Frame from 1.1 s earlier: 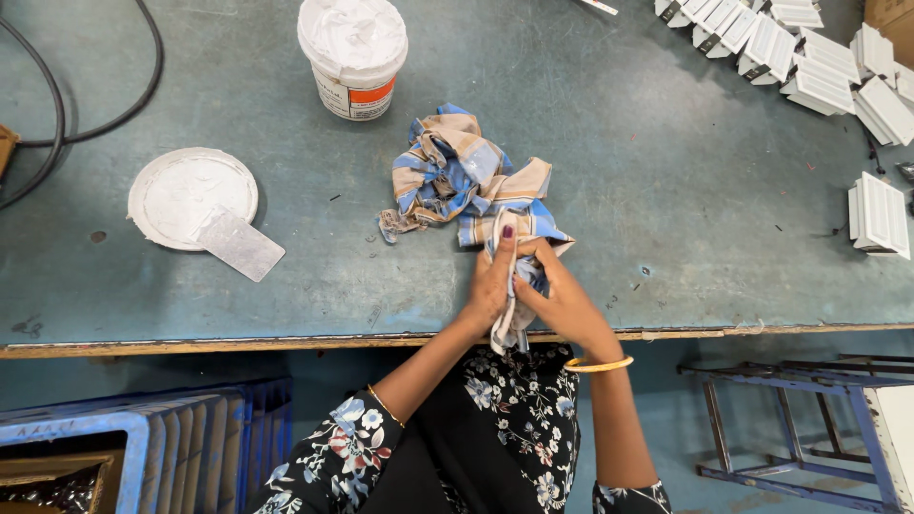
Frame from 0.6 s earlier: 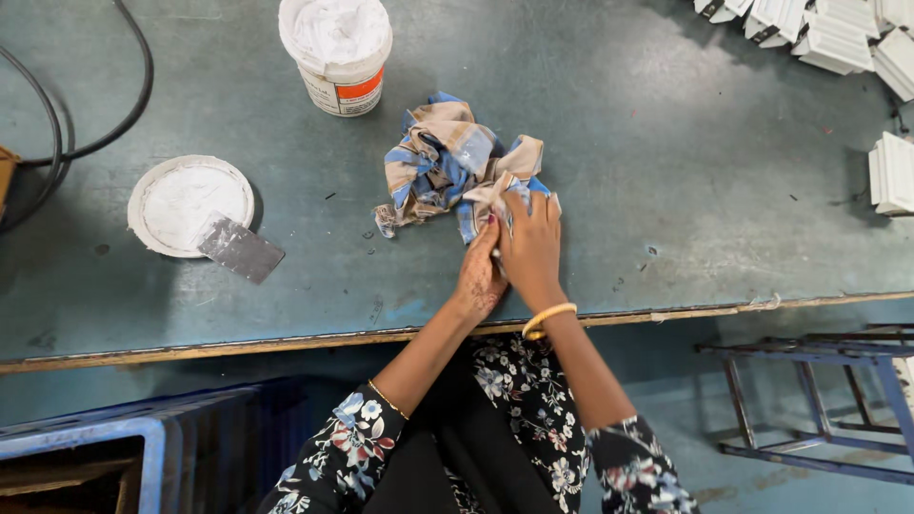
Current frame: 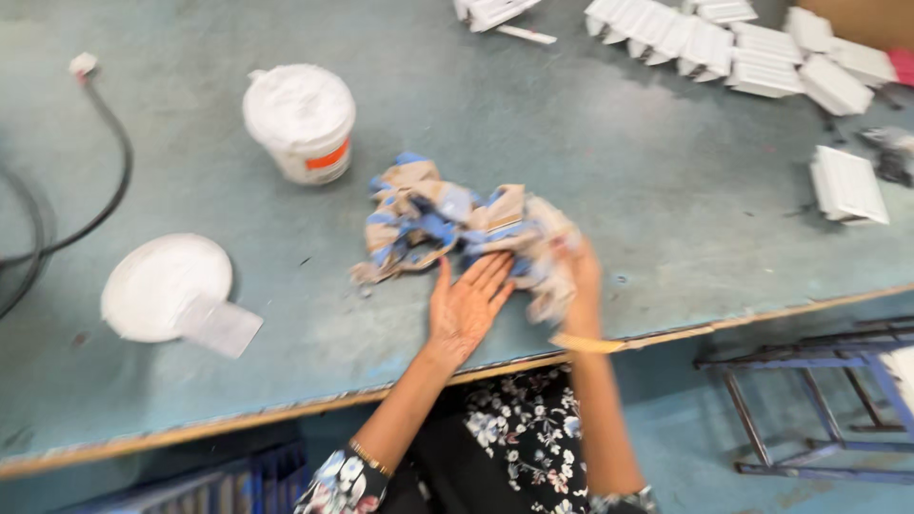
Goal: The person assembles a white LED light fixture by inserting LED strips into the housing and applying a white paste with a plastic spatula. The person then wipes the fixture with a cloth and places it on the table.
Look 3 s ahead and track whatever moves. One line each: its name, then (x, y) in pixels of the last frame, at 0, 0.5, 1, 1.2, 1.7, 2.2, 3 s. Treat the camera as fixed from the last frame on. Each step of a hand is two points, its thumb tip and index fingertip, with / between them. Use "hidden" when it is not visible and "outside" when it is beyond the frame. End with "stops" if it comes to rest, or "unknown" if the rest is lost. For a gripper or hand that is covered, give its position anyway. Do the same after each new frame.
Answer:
blue and beige checked cloth: (471, 228) (457, 221) (485, 219) (477, 210) (475, 211) (473, 218) (436, 215)
left hand: (440, 260)/(495, 255) (489, 245)/(505, 242) (525, 238)/(531, 241) (525, 236)/(529, 240) (528, 239)/(529, 245) (527, 250)/(523, 254) (480, 259)/(476, 244)
right hand: (553, 243)/(539, 244) (460, 271)/(478, 243) (481, 256)/(489, 237) (477, 252)/(483, 235) (467, 245)/(475, 235) (467, 254)/(475, 235) (466, 272)/(486, 241)

